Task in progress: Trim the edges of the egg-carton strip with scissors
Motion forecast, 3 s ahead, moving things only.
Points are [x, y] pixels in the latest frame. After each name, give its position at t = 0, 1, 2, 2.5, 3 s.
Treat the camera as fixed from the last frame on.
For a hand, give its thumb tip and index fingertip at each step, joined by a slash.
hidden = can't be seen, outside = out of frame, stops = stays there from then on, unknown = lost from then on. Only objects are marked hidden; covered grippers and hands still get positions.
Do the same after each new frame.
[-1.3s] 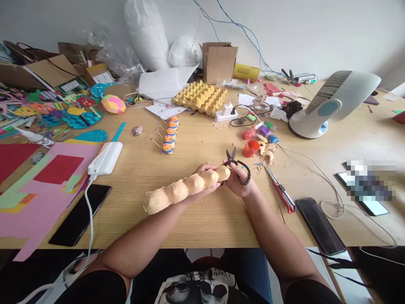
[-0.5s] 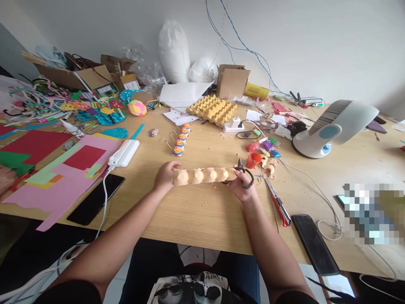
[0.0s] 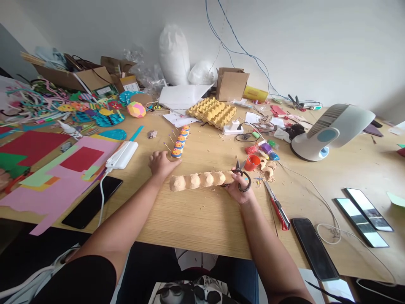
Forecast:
blue and orange egg-carton craft with sticks: [180, 142] [180, 142] [166, 141] stops
left hand: [180, 160]/[168, 154] [180, 158]/[172, 153] [167, 156]/[158, 154] [166, 156]/[158, 156] [176, 161]/[171, 160]

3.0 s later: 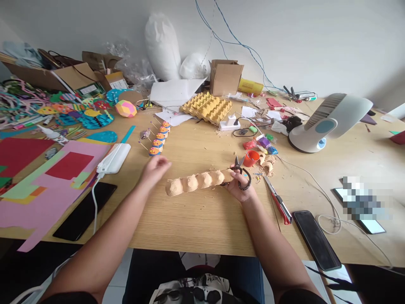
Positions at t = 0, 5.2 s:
black-handled scissors: [238, 171] [226, 178]
right hand: [231, 172]/[232, 167] [216, 179]/[222, 170]

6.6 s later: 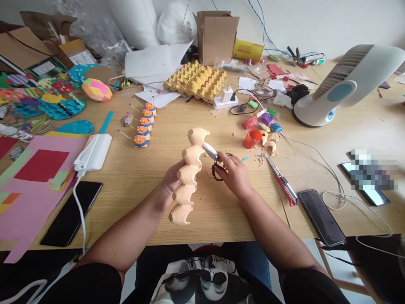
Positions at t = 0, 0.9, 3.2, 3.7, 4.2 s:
plain beige egg-carton strip: [187, 174] [190, 174] [201, 170] [205, 170] [203, 174]
black-handled scissors: [216, 161] [222, 160] [225, 165] stops
left hand: [192, 157]/[188, 167] [194, 160]/[194, 166] [196, 153]/[201, 157] [200, 156]/[202, 157] unknown
right hand: [215, 165]/[212, 153] [215, 164]/[218, 155] [211, 169]/[217, 161] [210, 172]/[214, 163] [213, 166]/[216, 160]

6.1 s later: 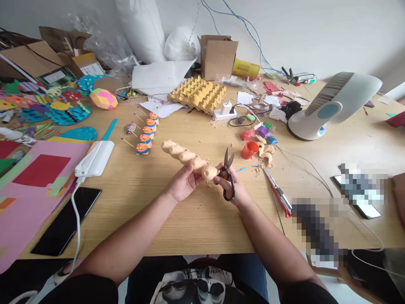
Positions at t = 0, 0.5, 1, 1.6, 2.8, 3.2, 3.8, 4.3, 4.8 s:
black-handled scissors: [227, 171] [223, 169] [215, 177] [213, 178] [215, 175] [215, 174] [222, 170] [221, 168] [217, 177]
left hand: [194, 163]/[201, 161] [191, 160]/[196, 160] [189, 158]/[194, 157] stops
right hand: [214, 175]/[219, 168] [217, 171]/[221, 162] [209, 181]/[213, 171] [207, 181]/[211, 170] [208, 179]/[211, 172] [210, 177]/[212, 171] [214, 174]/[217, 168] [218, 174]/[222, 167] [213, 181]/[215, 171]

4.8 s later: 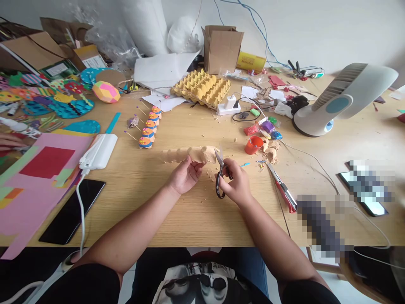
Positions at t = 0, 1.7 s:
plain beige egg-carton strip: [191, 155] [200, 161]
black-handled scissors: [221, 171] [228, 165]
left hand: [192, 151]/[195, 153] [204, 166]/[208, 163]
right hand: [217, 175]/[219, 165] [225, 165]/[221, 163]

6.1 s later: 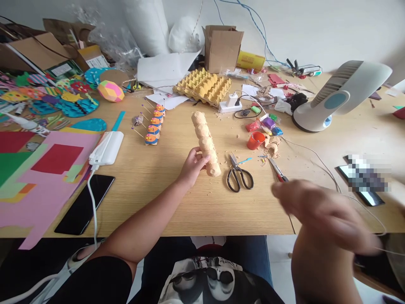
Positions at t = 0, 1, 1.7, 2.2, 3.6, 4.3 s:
plain beige egg-carton strip: [206, 144] [201, 138] [192, 132] [190, 131] [192, 132] [194, 133]
black-handled scissors: [237, 172] [235, 166] [226, 172] stops
left hand: [210, 155]/[205, 150] [203, 152]/[201, 145] [200, 152]/[194, 140] stops

